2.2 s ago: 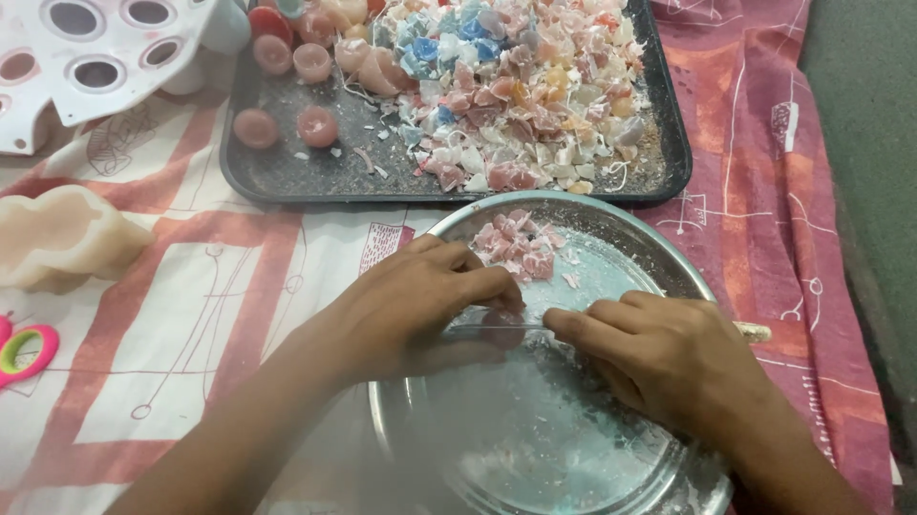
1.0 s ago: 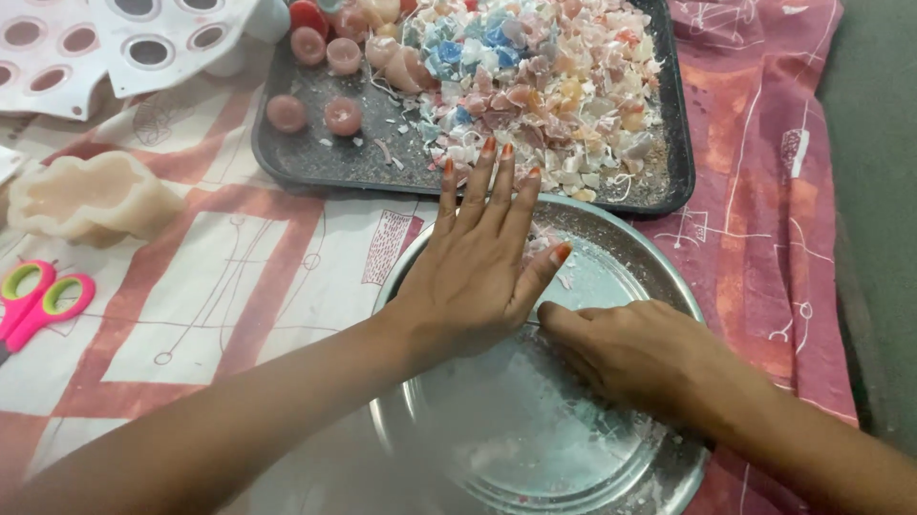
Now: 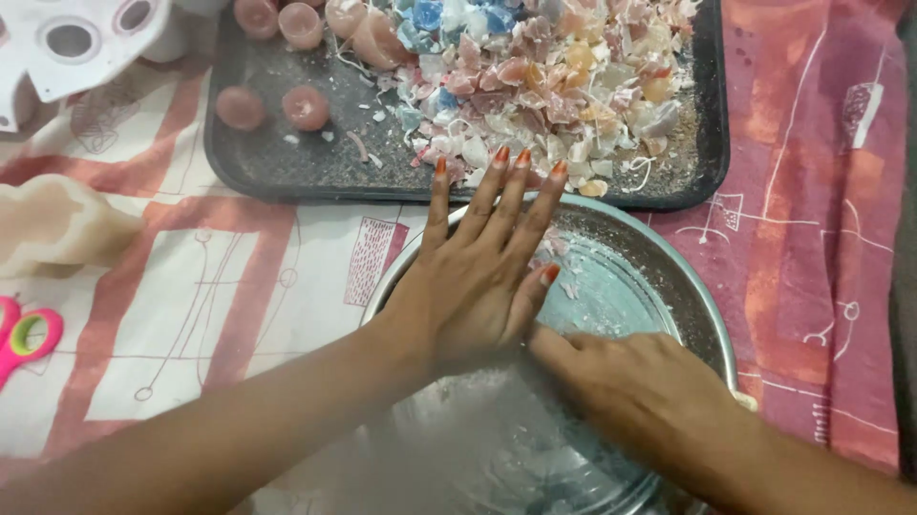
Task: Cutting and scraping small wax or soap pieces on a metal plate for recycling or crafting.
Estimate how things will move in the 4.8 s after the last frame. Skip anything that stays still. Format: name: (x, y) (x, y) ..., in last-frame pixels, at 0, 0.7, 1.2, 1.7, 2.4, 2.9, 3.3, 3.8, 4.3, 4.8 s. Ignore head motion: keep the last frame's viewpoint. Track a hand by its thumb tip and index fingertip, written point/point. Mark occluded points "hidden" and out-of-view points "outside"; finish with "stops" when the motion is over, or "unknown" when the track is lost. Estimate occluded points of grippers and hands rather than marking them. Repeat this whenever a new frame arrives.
small kitchen knife: (524, 343) (520, 353) (514, 360) (516, 320) (553, 343) (492, 363) (499, 367) (507, 362) (513, 356) (514, 348)
pink wax piece: hidden (495, 337) (495, 337) (495, 337) (478, 342) (479, 348) hidden hidden hidden (482, 340)
left hand: (547, 267)/(548, 173) (549, 273)/(540, 185) (526, 281)/(546, 200) (518, 249)/(531, 188) (477, 384)/(458, 372) (472, 390)/(439, 354) (567, 283)/(537, 179) (548, 268)/(539, 184) (530, 303)/(520, 242) (476, 387)/(469, 356)
right hand: (576, 375)/(561, 349) (573, 385)/(561, 359) (564, 387)/(542, 361) (549, 354)/(544, 320) (574, 382)/(590, 366) (531, 424)/(522, 366) (531, 426)/(510, 360) (554, 392)/(520, 344) (548, 404)/(531, 354) (526, 381)/(543, 362)

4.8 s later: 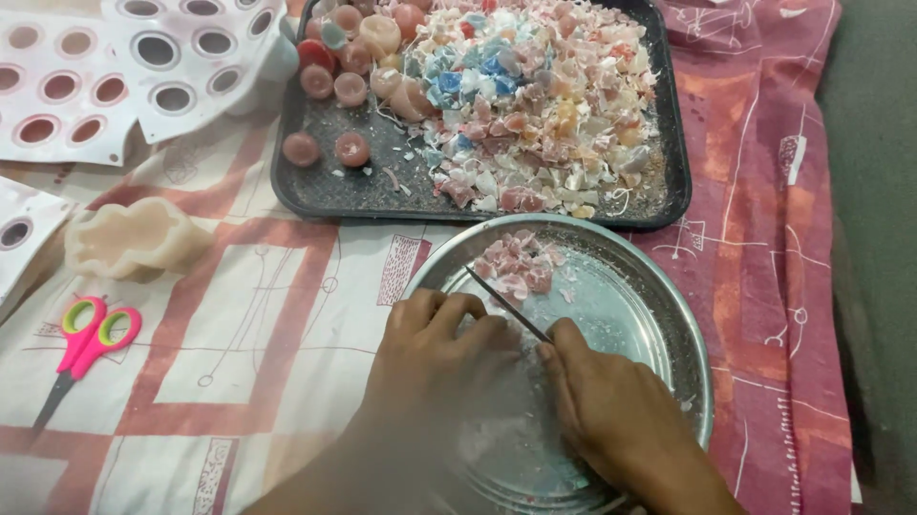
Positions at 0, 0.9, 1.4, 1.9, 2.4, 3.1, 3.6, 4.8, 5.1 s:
small kitchen knife: (536, 332) (517, 355) (524, 361) (510, 359) (510, 359) (528, 355) (510, 354) stops
pink wax piece: (506, 332) (489, 348) hidden hidden hidden (482, 351) (485, 346) hidden hidden
left hand: (507, 360)/(501, 332) (482, 375)/(484, 351) (534, 319)/(505, 302) (572, 280)/(552, 198) (556, 276)/(560, 205) (480, 365)/(462, 341) (482, 351)/(458, 349) (568, 274)/(563, 206) (567, 274)/(558, 208)
right hand: (548, 358)/(561, 345) (544, 398)/(540, 361) (542, 401)/(532, 361) (537, 405)/(522, 352) (536, 404)/(528, 373) (554, 400)/(551, 354) (538, 404)/(537, 367) (548, 412)/(531, 349) (547, 406)/(532, 361)

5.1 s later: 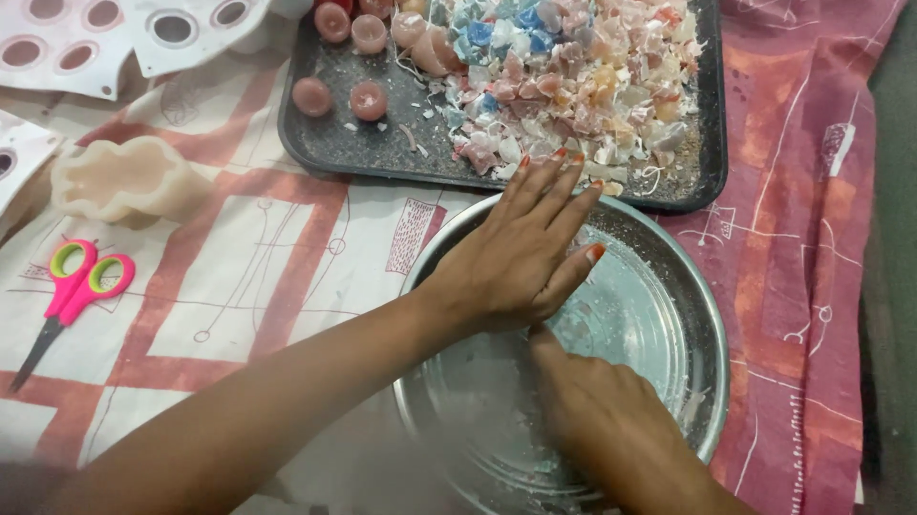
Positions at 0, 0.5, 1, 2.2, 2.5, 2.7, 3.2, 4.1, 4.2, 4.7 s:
small kitchen knife: (529, 330) (521, 338) (518, 331) (664, 285) (664, 289) (662, 294) (591, 323) (544, 351) (542, 346) (540, 342)
left hand: (594, 253)/(589, 184) (589, 255)/(594, 190) (582, 246)/(608, 189) (520, 278)/(505, 222) (539, 288)/(533, 241) (563, 276)/(549, 260) (508, 355)/(500, 342) (575, 257)/(565, 177) (577, 258)/(569, 180) (569, 265)/(587, 194)
right hand: (557, 387)/(544, 341) (545, 391)/(537, 336) (543, 380)/(547, 350) (665, 321)/(673, 341) (660, 320)/(673, 349) (655, 325)/(667, 351) (597, 354)/(612, 349) (564, 382)/(561, 344) (563, 378)/(564, 349) (567, 377)/(566, 352)

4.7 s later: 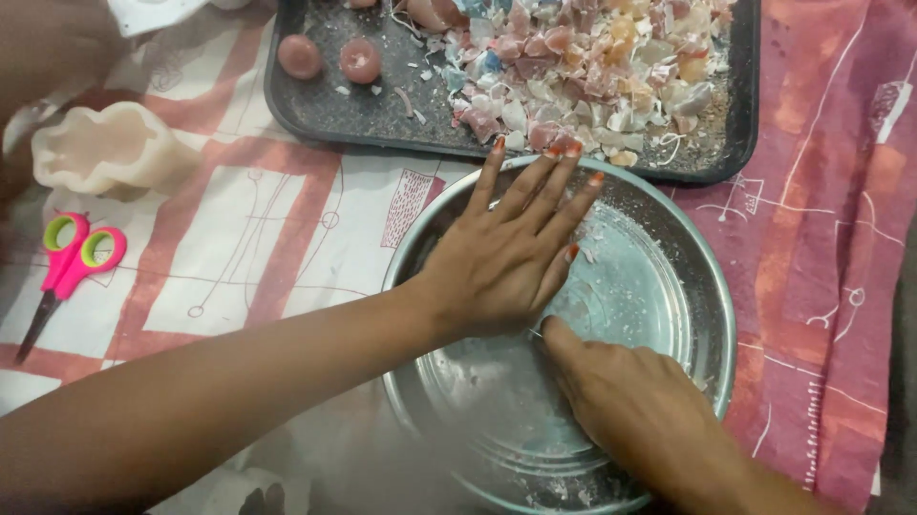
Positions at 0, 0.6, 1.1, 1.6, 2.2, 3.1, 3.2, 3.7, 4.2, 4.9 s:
small kitchen knife: (537, 333) (543, 312) (563, 345) (552, 280) (568, 277) (566, 279) (565, 281) (594, 252) (597, 261) (570, 342)
pink wax piece: hidden (510, 329) (521, 323) (556, 245) stops
round dusty-pink wax piece: hidden hidden hidden hidden hidden outside outside (528, 352) (502, 352) (548, 397)
left hand: (568, 252)/(589, 174) (548, 182)/(574, 120) (360, 115)/(469, 91) (344, 115)/(453, 91) (418, 144)/(409, 111) outside outside (545, 344)/(506, 331) (508, 363)/(489, 331) (596, 271)/(576, 231)
right hand: (566, 370)/(567, 343) (571, 348)/(571, 318) (584, 380)/(604, 376) (568, 302)/(588, 300) (575, 302)/(602, 302) (584, 302)/(600, 301) (584, 305)/(597, 300) (600, 283)/(619, 280) (609, 300)/(628, 290) (607, 387)/(623, 376)

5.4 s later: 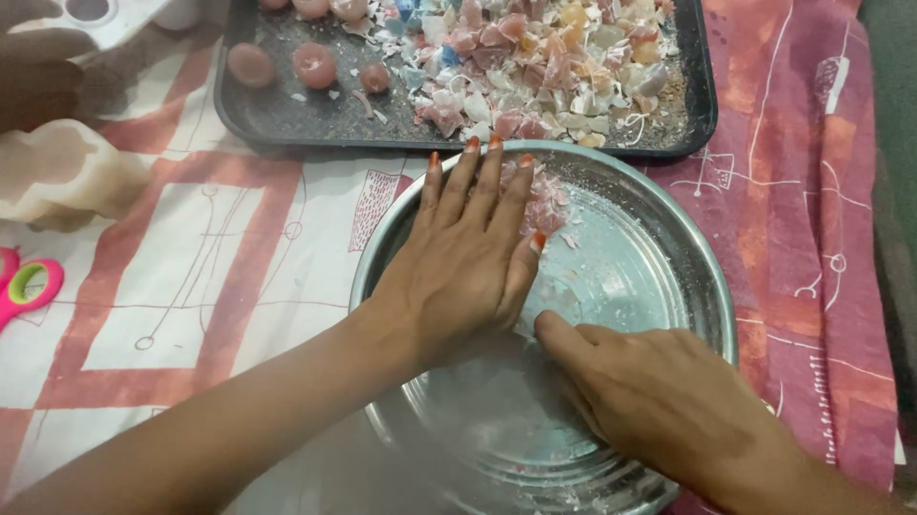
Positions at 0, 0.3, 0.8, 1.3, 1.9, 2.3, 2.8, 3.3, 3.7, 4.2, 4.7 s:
small kitchen knife: (527, 336) (521, 330) (576, 281) (549, 319) (542, 329) (544, 349) (550, 364) (562, 346) (560, 355) (560, 348) (555, 341)
round dusty-pink wax piece: (496, 366) (496, 366) (504, 375) (518, 332) (519, 336) hidden hidden hidden hidden hidden (529, 335)
left hand: (532, 241)/(517, 162) (524, 246)/(529, 160) (499, 395)/(496, 341) (531, 358)/(484, 334) (531, 359)/(498, 349) (594, 249)/(554, 206) (589, 252)/(562, 145) (573, 240)/(568, 136) (565, 258)/(570, 161) (563, 265)/(577, 167) (553, 255)/(551, 170)
right hand: (562, 375)/(571, 347) (552, 358)/(561, 338) (597, 308)/(614, 284) (578, 362)/(583, 337) (572, 375)/(578, 343) (578, 388)/(580, 356) (575, 424)/(591, 406) (591, 431)/(557, 382) (568, 428)/(555, 395) (590, 403)/(554, 353) (570, 367)/(595, 357)

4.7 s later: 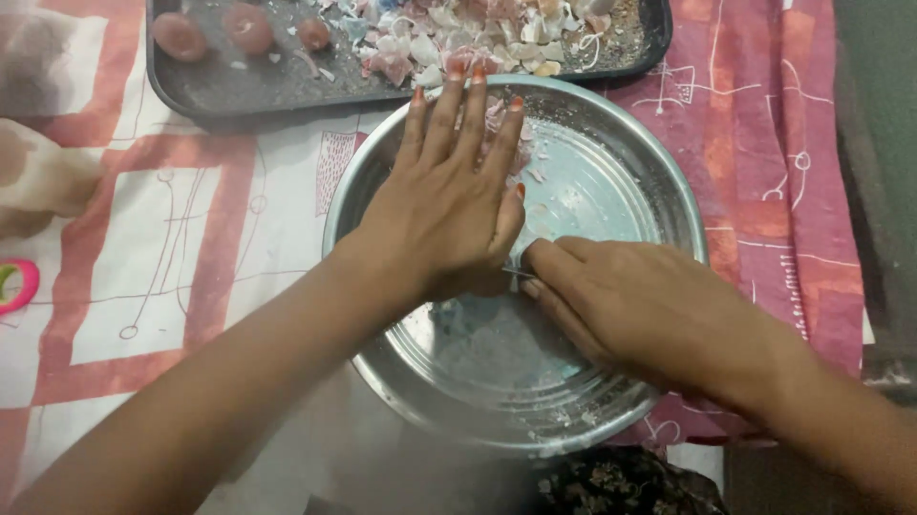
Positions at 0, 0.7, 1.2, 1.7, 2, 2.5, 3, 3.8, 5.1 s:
small kitchen knife: (517, 272) (506, 264) (499, 253) (494, 239) (526, 195) (523, 174) (513, 184) (563, 188) (487, 241)
round dusty-pink wax piece: (490, 283) (490, 283) (490, 283) (490, 283) (472, 223) (476, 217) (479, 229) (469, 244) (468, 239)
left hand: (509, 187)/(500, 96) (494, 194)/(516, 96) (479, 187)/(495, 80) (468, 161)/(474, 57) (482, 203)/(435, 147) (481, 247)/(472, 198) (492, 235)/(487, 193) (481, 246)/(472, 205) (459, 271)/(428, 237)
right hand: (532, 296)/(557, 284) (548, 299)/(542, 273) (533, 285)/(544, 261) (530, 259)/(549, 246) (554, 221)/(568, 216) (522, 223)/(536, 179) (520, 224)/(524, 203) (580, 217)/(591, 183) (512, 284)/(513, 257)

